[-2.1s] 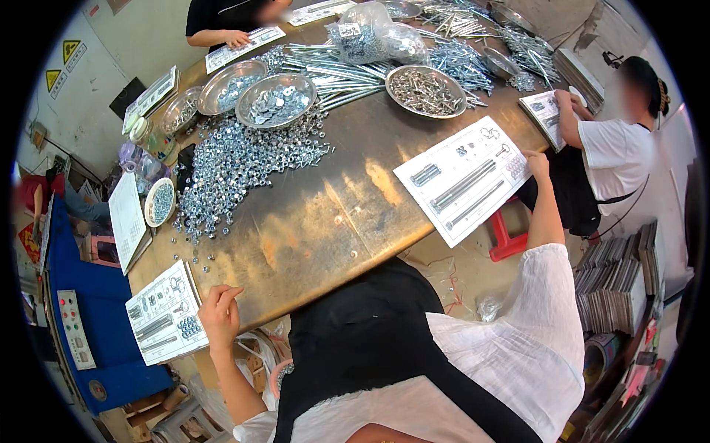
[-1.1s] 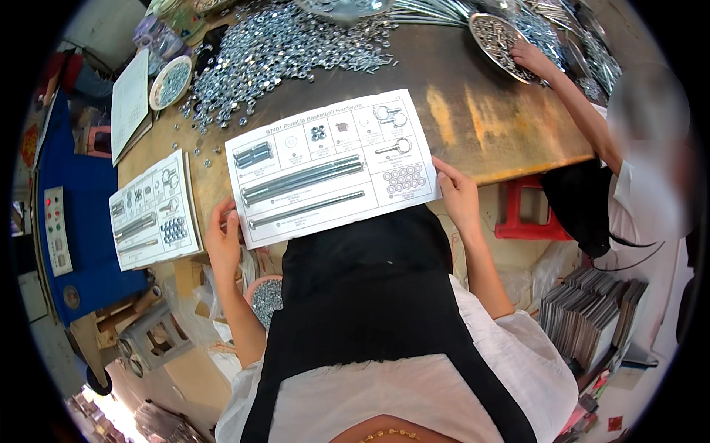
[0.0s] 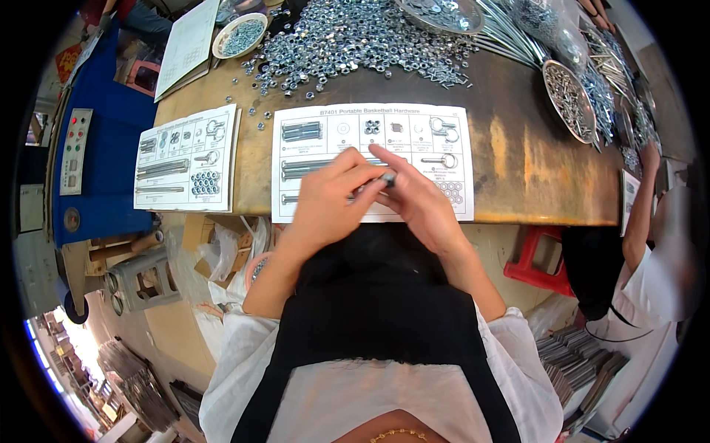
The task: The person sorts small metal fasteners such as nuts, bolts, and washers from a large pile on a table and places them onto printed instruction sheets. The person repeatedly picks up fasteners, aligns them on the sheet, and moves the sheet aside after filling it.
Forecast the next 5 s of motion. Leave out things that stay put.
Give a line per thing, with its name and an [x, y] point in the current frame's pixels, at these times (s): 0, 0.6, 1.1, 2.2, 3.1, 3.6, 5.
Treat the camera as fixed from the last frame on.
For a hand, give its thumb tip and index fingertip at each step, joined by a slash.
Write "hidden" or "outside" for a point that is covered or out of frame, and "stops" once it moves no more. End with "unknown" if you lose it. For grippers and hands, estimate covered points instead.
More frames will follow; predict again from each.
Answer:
small stack of flat washers: [387, 179] [388, 223] [347, 132] [342, 125] stops
flat steel washer: hidden hidden hidden hidden outside [350, 103] [417, 130]
left hand: [381, 190]/[386, 176] [379, 222]/[384, 203] [344, 145]/[342, 130] [338, 172]/[329, 151] [304, 169]/[294, 149] [351, 115]/[341, 91] [371, 133]/[362, 129]
right hand: [398, 177]/[375, 155] [382, 233]/[379, 209] [373, 219]/[368, 207] [405, 68]/[397, 60] outside/[422, 2] [368, 97]/[365, 97] [470, 98]/[469, 89]

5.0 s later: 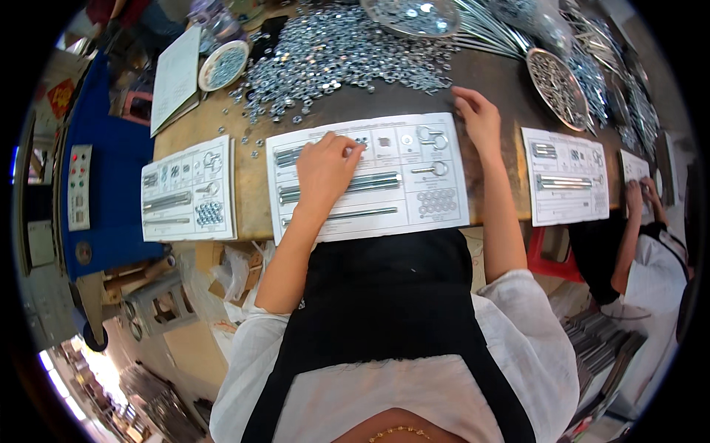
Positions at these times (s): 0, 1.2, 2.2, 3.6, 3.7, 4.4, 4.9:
few small screws: [453, 93] [383, 138] stops
left hand: [360, 149]/[352, 145] [376, 138]/[383, 122] [382, 99]/[378, 94] [390, 140]/[378, 141] [391, 141]/[379, 142] [383, 142]/[379, 139] [374, 138]/[374, 135]
right hand: [457, 100]/[454, 91] [385, 146]/[392, 141] [422, 107]/[424, 100] [396, 157]/[400, 154] [397, 156]/[401, 154] [395, 155]/[398, 152] [388, 145]/[392, 141]

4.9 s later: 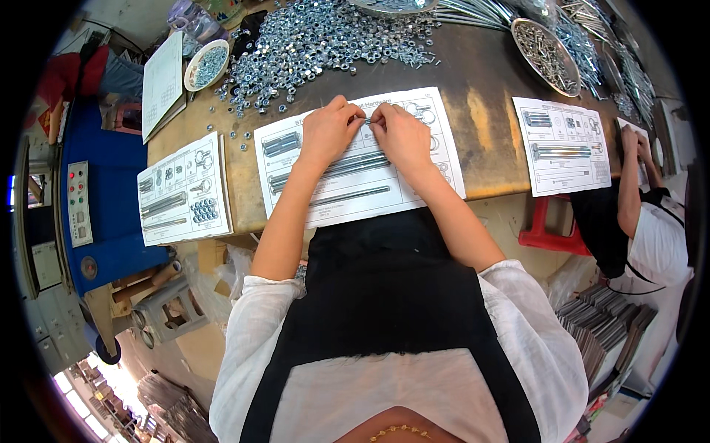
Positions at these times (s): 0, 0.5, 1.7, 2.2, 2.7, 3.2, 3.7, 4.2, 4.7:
bunch of hex nuts: hidden hidden [335, 92] [342, 82] [326, 84] [351, 87] [354, 89] [422, 184] [418, 185]
bunch of hex nuts: hidden hidden [372, 86] [362, 82] [371, 83] [368, 85] [449, 153] [439, 182] [436, 182]
left hand: [360, 120]/[359, 118] [336, 64]/[337, 59] [336, 95]/[332, 89] [342, 88]/[337, 78] [328, 86]/[328, 81] [352, 92]/[356, 83] [361, 99]/[363, 88] [422, 192]/[422, 176] [380, 143]/[376, 130]
right hand: [374, 126]/[378, 122] [352, 68]/[354, 63] [371, 93]/[366, 80] [363, 87]/[363, 77] [371, 88]/[379, 80] [371, 89]/[369, 78] [450, 158]/[449, 145] [444, 188]/[442, 175] [444, 162]/[441, 150]

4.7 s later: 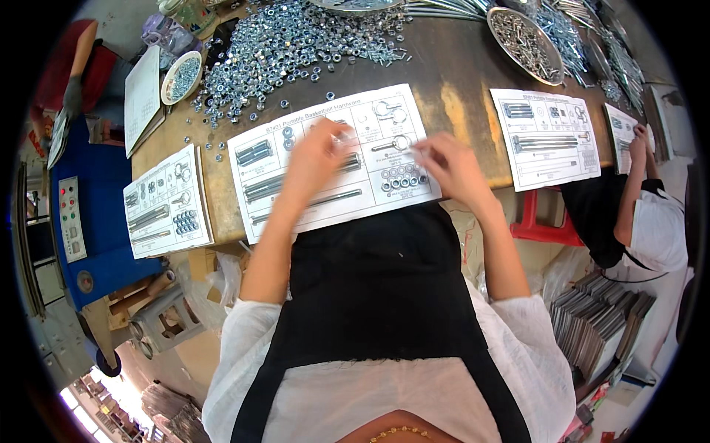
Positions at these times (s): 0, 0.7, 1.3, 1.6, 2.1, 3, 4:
bunch of hex nuts: hidden [291, 90] [292, 94] [295, 92] [296, 95] [393, 174] [390, 177]
bunch of hex nuts: hidden [330, 93] [332, 86] [328, 69] [331, 82] [406, 171] [408, 173]
left hand: [349, 146]/[345, 133] [292, 91]/[290, 86] [287, 96]/[288, 91] [298, 93]/[288, 90] [294, 98]/[292, 92] [388, 178]/[394, 169] [287, 84]/[295, 75]
right hand: [417, 160]/[413, 149] [331, 93]/[331, 89] [333, 86]/[332, 81] [331, 71]/[328, 68] [330, 90]/[327, 79] [414, 167]/[409, 162] [318, 93]/[315, 78]

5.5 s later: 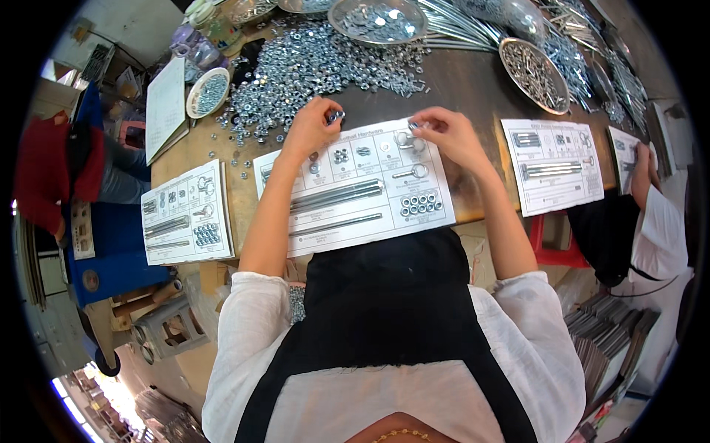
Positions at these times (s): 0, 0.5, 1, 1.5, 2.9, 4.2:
printed hardware sheet with bolts: [353, 186] [353, 186] [353, 186] [352, 186] [207, 208] [178, 215]
bunch of hex nuts: [335, 116] [409, 187] [409, 193] [401, 198] [401, 198] hidden
bunch of hex nuts: [414, 126] [423, 187] [424, 190] [423, 191] [423, 191] hidden
left hand: [338, 123]/[338, 111] [407, 192]/[410, 183] [404, 198]/[412, 187] [257, 228]/[254, 225] [156, 259]/[150, 242] [139, 282]/[133, 275]
right hand: [416, 136]/[414, 124] [430, 188]/[427, 180] [433, 187]/[428, 183] [451, 165]/[446, 156] [263, 182]/[260, 175] [542, 116]/[534, 107]

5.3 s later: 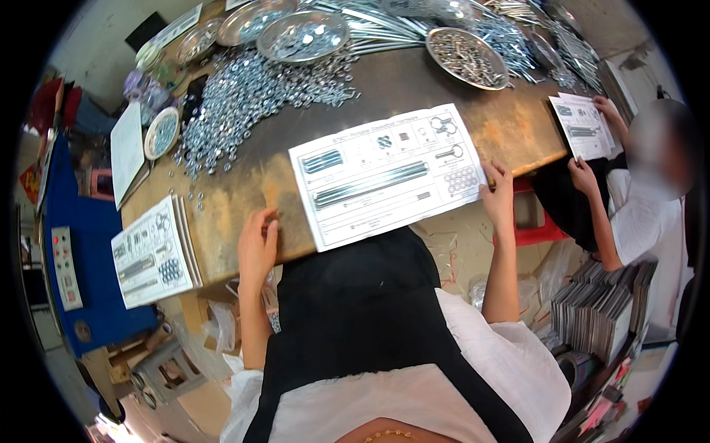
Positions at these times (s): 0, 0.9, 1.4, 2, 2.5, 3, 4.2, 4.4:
printed hardware sheet with bolts: [388, 177] [325, 198] stops
long steel bolt: hidden hidden [376, 42] [315, 233] stops
left hand: [272, 224]/[273, 210] [233, 230]/[234, 223] [233, 231]/[239, 226] [261, 253]/[261, 249] [270, 261]/[265, 253] [224, 231]/[217, 223] [217, 208]/[216, 202] [225, 221]/[222, 213]
right hand: [484, 187]/[484, 164] [383, 54]/[379, 45] [398, 31]/[398, 27] [289, 251]/[282, 245] [365, 220]/[360, 211] [346, 200]/[339, 196] [237, 168]/[232, 161] [244, 164]/[242, 157]

